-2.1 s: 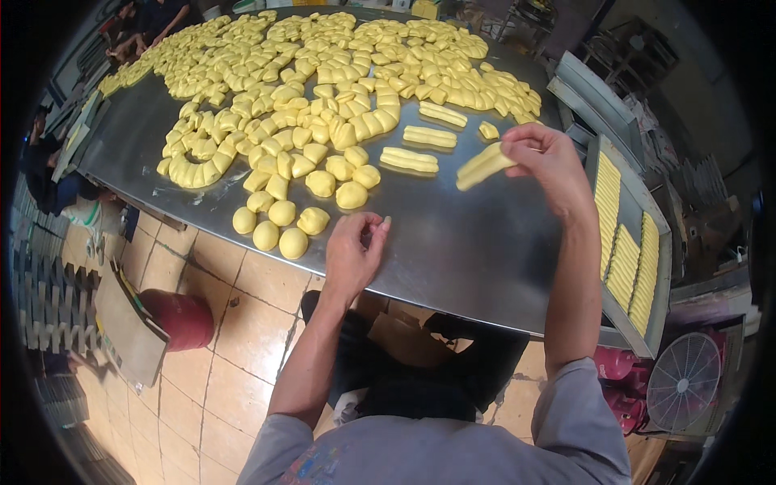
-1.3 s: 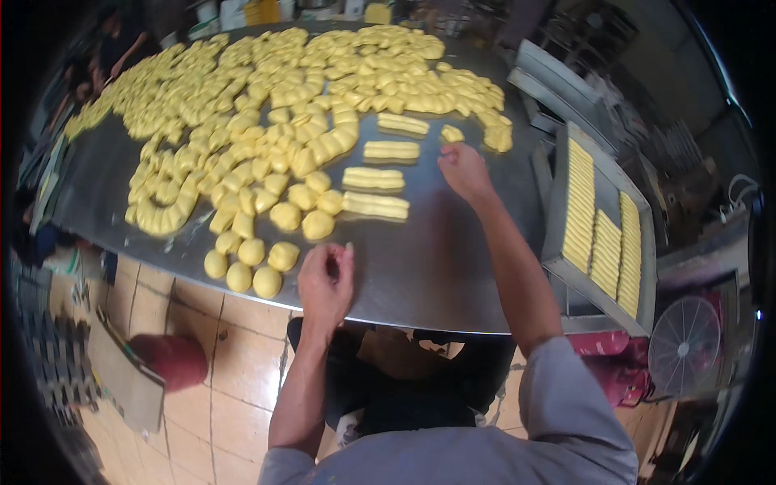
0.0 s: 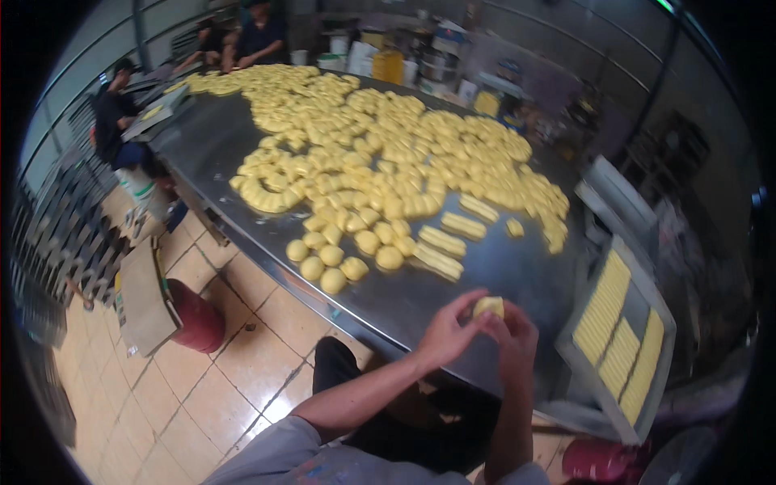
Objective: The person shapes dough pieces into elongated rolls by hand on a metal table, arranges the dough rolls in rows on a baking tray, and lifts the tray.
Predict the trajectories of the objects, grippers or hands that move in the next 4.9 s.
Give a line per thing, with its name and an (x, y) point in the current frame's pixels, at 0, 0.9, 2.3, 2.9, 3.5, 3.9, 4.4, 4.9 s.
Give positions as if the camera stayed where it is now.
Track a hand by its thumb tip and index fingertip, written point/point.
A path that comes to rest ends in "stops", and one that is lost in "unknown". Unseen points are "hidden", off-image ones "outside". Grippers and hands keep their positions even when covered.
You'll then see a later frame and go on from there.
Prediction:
yellow dough piece: (489, 307) (491, 324) (450, 335) (447, 336) (450, 332) (446, 329) (446, 329) (446, 319)
left hand: (486, 312)/(484, 294) (470, 307)/(473, 305) (435, 329)/(413, 302) (431, 328)/(407, 303) (437, 329)/(413, 301) (423, 322)/(402, 300) (431, 325)/(407, 298) (431, 311)/(415, 293)
right hand: (491, 319)/(493, 301) (500, 322)/(499, 313) (468, 332)/(499, 302) (458, 328)/(494, 302) (461, 331)/(489, 302) (458, 324)/(493, 293) (447, 329)/(476, 297) (465, 310)/(484, 297)

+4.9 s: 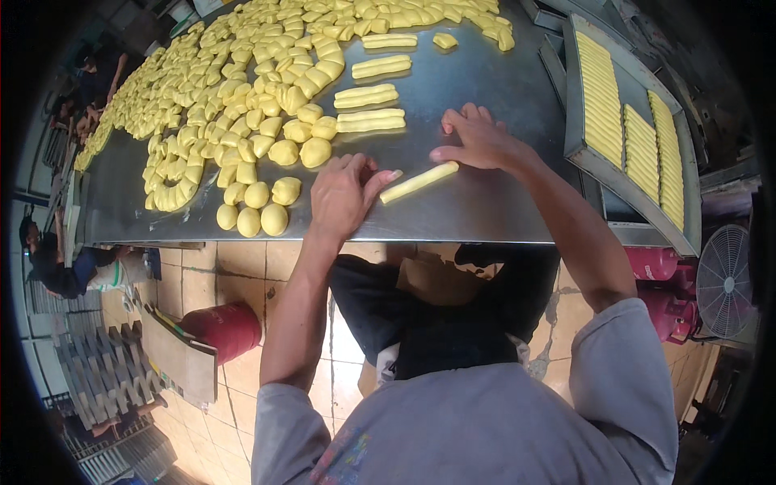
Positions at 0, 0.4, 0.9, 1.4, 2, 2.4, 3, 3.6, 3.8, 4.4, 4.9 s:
yellow dough piece: (418, 182) (409, 153) (398, 157) stops
yellow dough piece: (445, 41) (445, 41) (452, 43) (446, 78) (472, 171) (478, 198) (455, 201) (442, 212) (443, 211) (445, 205) (440, 204)
left hand: (398, 181)/(369, 170) (378, 177)/(374, 161) (352, 156)/(345, 158) (339, 157)/(325, 147) (457, 165)/(459, 153) (472, 184)/(464, 162) (448, 192)/(438, 182) (432, 216)/(397, 196) (414, 212)/(381, 199) (443, 202)/(395, 192) (413, 211)/(378, 197)
right hand: (439, 157)/(453, 132) (445, 158)/(432, 145) (457, 30)/(455, 30) (451, 72)/(447, 63) (479, 167)/(474, 144) (483, 169)/(478, 166) (451, 192)/(449, 169) (458, 212)/(464, 150) (468, 195)/(484, 141) (449, 200)/(468, 145) (457, 188)/(476, 149)

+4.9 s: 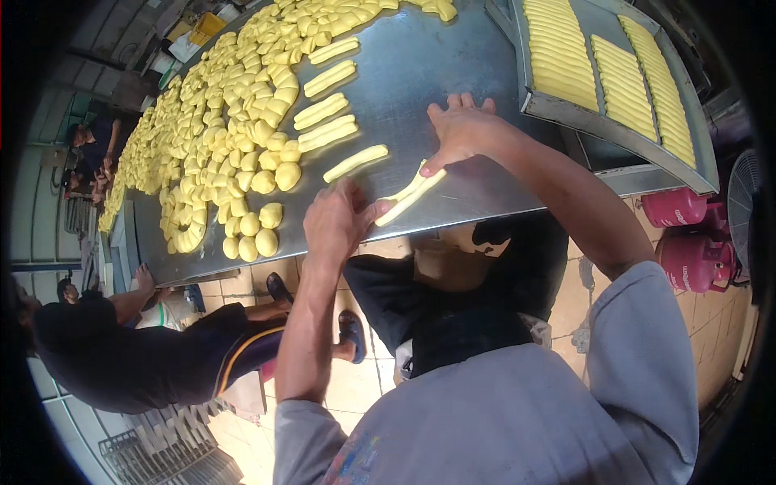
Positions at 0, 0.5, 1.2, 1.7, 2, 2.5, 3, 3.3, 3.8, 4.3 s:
yellow dough piece: (355, 161) (355, 161) (355, 161) (362, 166) (389, 172) (398, 178) (386, 143) (389, 47) (325, 41) (331, 61)
yellow dough piece: (410, 195) (410, 191) (403, 184) (400, 184) (400, 184) (404, 187) (400, 146) (403, 52) (329, 46) (332, 66)
left hand: (388, 207)/(355, 201) (398, 195)/(363, 190) (387, 188)/(361, 186) (345, 188)/(340, 181) (365, 199)/(362, 186) (401, 210)/(382, 183) (297, 184)/(297, 188) (312, 181)/(313, 194) (314, 185)/(315, 200) (314, 187)/(315, 201)
right hand: (428, 174)/(442, 129) (426, 171)/(436, 119) (429, 157)/(443, 126) (397, 146)/(392, 139) (430, 149)/(422, 143) (431, 172)/(422, 162) (403, 120)/(398, 119) (415, 7)/(415, 9) (348, 15)/(348, 18) (454, 6)/(459, 0)

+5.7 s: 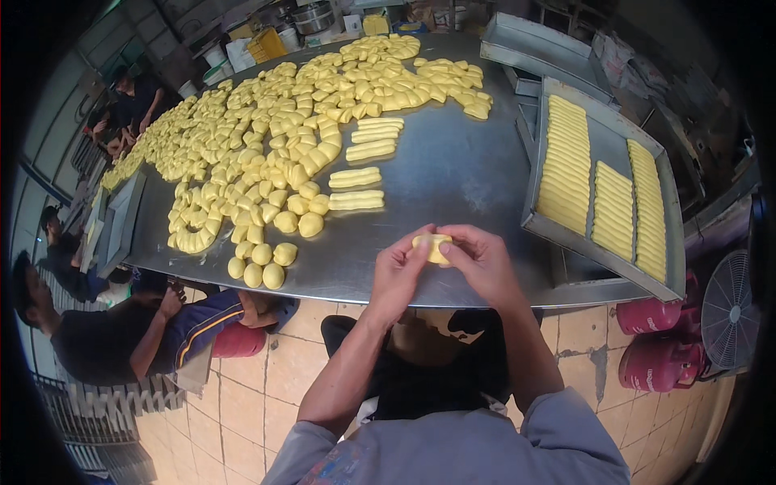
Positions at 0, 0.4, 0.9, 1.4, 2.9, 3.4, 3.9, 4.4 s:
yellow dough piece: (432, 249) (412, 245) (385, 262) (388, 269) (385, 264) (384, 264) (379, 257) (369, 234)
left hand: (433, 241)/(433, 227) (391, 244)/(399, 230) (386, 255)/(383, 246) (380, 273)/(351, 260) (369, 269)/(339, 276) (375, 265)/(340, 256) (368, 258)/(344, 250) (353, 256)/(350, 240)
right hand: (441, 248)/(437, 232) (419, 248)/(414, 232) (388, 254)/(385, 231) (417, 261)/(432, 254) (402, 253)/(423, 201) (388, 257)/(405, 205) (395, 237)/(411, 212) (406, 225)/(396, 217)

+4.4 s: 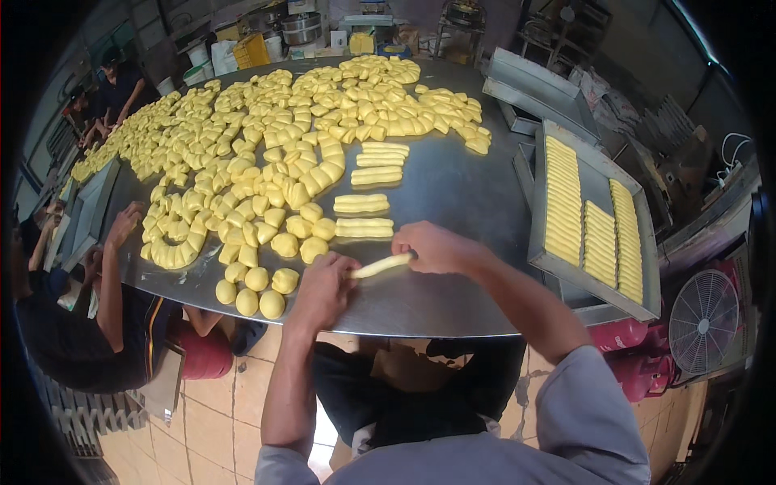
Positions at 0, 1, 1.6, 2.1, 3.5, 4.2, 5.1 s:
yellow dough piece: (478, 147) (471, 126) (438, 264) (455, 286) (406, 309) (399, 309) (395, 308)
left hand: (357, 285)/(354, 268) (341, 267)/(337, 272) (433, 255)/(438, 244) (446, 280)/(442, 266) (394, 311)/(359, 301) (382, 314)/(349, 303) (380, 310)/(341, 300)
right hand: (411, 255)/(402, 246) (480, 129)/(480, 125) (469, 258)/(467, 237) (453, 282)/(453, 260) (414, 304)/(427, 296) (421, 288)/(432, 281) (398, 300)/(406, 241)

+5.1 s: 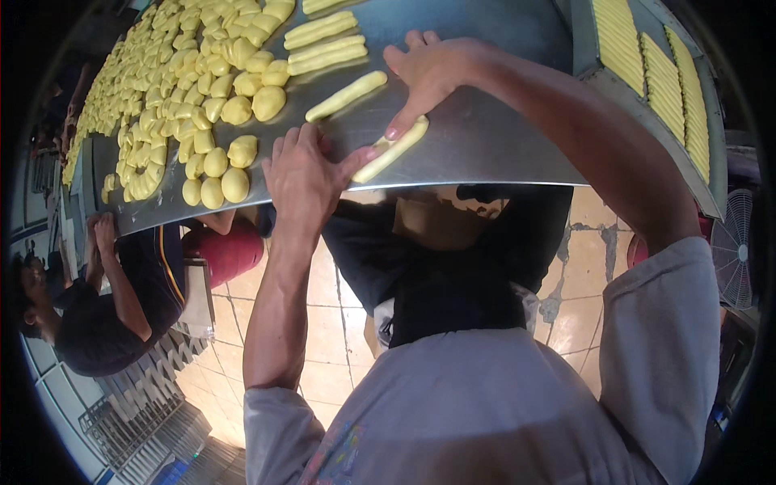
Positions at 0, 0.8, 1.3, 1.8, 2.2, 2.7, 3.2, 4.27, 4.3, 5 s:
yellow dough piece: (347, 96) (347, 96) (347, 96) (347, 96) (347, 96) (360, 116) (371, 123) (645, 108) (691, 122) (745, 192)
yellow dough piece: (390, 149) (386, 142) (391, 139) (387, 130) (378, 135) (376, 132) (383, 134) (601, 121) (648, 129) (738, 200)
left hand: (374, 155)/(323, 152) (369, 143)/(322, 147) (379, 138)/(329, 139) (366, 150)/(341, 135) (354, 165)/(340, 143) (335, 141)/(328, 128) (352, 156)/(335, 139) (443, 124)/(430, 102) (500, 138)/(488, 109) (579, 230)/(574, 178)
right hand: (398, 138)/(402, 63) (386, 135)/(393, 54) (404, 116)/(416, 64) (416, 98)/(424, 85) (427, 115)/(417, 109) (407, 94)/(398, 84) (430, 107)/(413, 100) (634, 99)/(603, 77) (683, 106)/(655, 82) unknown

